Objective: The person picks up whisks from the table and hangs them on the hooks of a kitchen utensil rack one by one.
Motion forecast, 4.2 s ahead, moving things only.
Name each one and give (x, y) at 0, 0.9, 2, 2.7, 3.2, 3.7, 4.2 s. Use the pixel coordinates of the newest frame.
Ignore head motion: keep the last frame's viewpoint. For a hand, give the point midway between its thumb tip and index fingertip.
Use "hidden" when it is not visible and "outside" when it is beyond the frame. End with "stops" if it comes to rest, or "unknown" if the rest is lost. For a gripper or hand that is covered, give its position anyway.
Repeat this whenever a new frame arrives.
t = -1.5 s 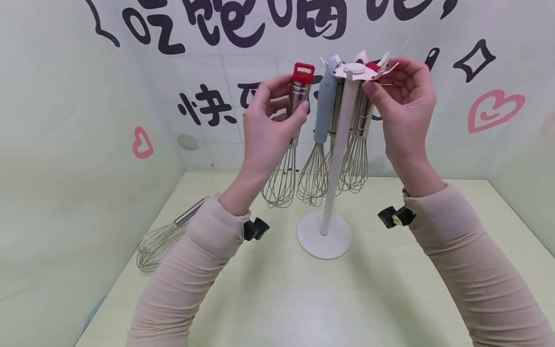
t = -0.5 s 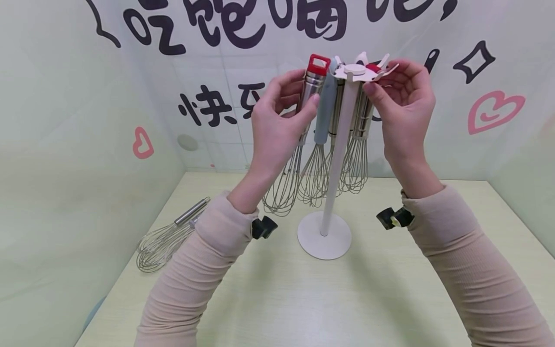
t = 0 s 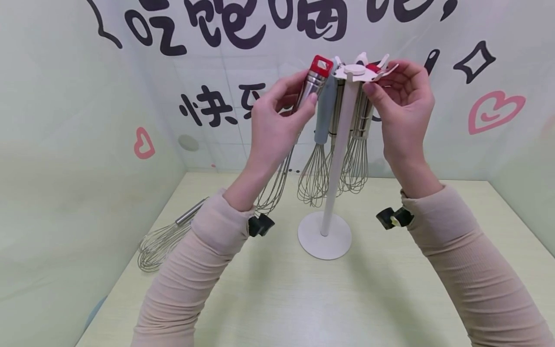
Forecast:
steel whisk with red cap: (293, 138) (296, 138) (318, 139) (317, 140) stops
left hand: (305, 86) (315, 94) (319, 105) (306, 116) (279, 126) (260, 137) (245, 148)

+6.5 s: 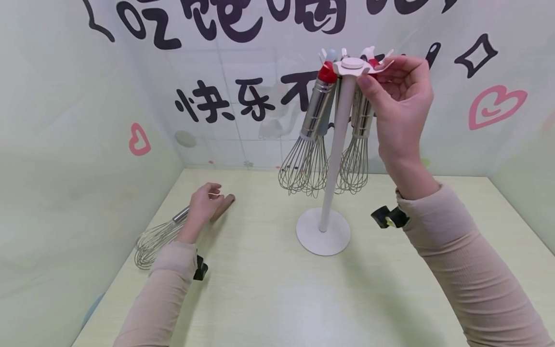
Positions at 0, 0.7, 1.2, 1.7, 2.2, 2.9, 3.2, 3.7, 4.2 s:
left hand: (214, 191) (213, 199) (212, 202) (214, 205) stops
right hand: (366, 70) (375, 64) (379, 60) (377, 59) stops

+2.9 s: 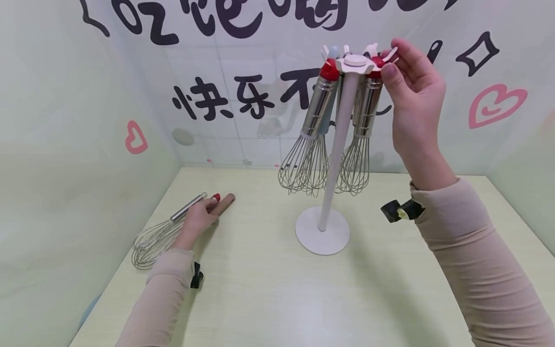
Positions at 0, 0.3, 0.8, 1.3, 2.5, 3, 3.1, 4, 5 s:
brown-handled whisk: (204, 222) (204, 222) (203, 223) (206, 220) (212, 208) (221, 198) (223, 196) (243, 172) (262, 144)
left hand: (211, 209) (212, 209) (211, 210) (212, 206) (218, 191) (226, 181) (228, 178) (241, 144) (259, 120)

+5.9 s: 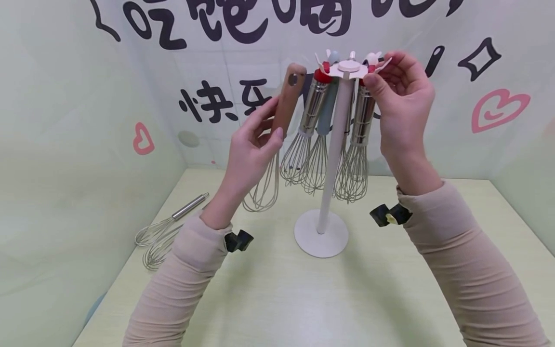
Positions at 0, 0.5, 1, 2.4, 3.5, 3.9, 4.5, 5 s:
brown-handled whisk: (277, 138) (283, 135) (286, 133) (283, 131) (296, 138) (299, 135) stops
left hand: (272, 114) (278, 109) (280, 106) (284, 100) (298, 105) (298, 108) (287, 118) (272, 121)

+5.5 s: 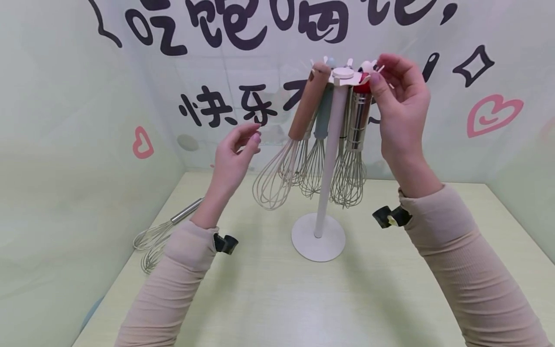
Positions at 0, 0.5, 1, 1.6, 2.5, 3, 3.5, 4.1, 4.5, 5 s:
steel whisk with red cap: (168, 242) (168, 242) (168, 242) (168, 242) (168, 242) (168, 242) (168, 242) (194, 219) stops
left hand: (251, 131) (229, 142) (220, 157) (213, 173) (202, 192) (198, 201) (198, 207) (200, 213) stops

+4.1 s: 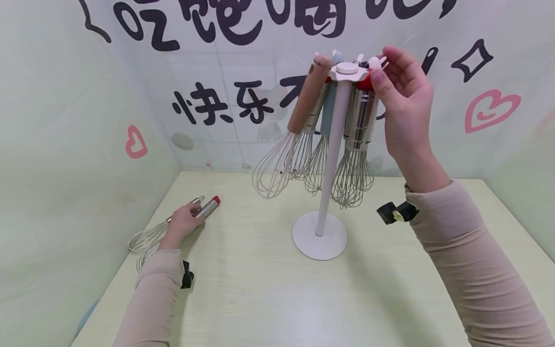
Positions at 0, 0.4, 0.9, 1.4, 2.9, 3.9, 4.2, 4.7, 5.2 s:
steel whisk with red cap: (187, 226) (187, 226) (187, 225) (188, 224) (201, 210) (206, 194) (208, 185) (219, 165) (229, 152)
white rotating utensil rack: (333, 154) (333, 154) (332, 155) (326, 155) (323, 154) (320, 154) stops
left hand: (196, 213) (195, 214) (194, 214) (194, 212) (203, 197) (203, 173) (205, 164) (213, 144) (224, 131)
right hand: (369, 63) (365, 64) (364, 65) (355, 68) (349, 71) (346, 71) stops

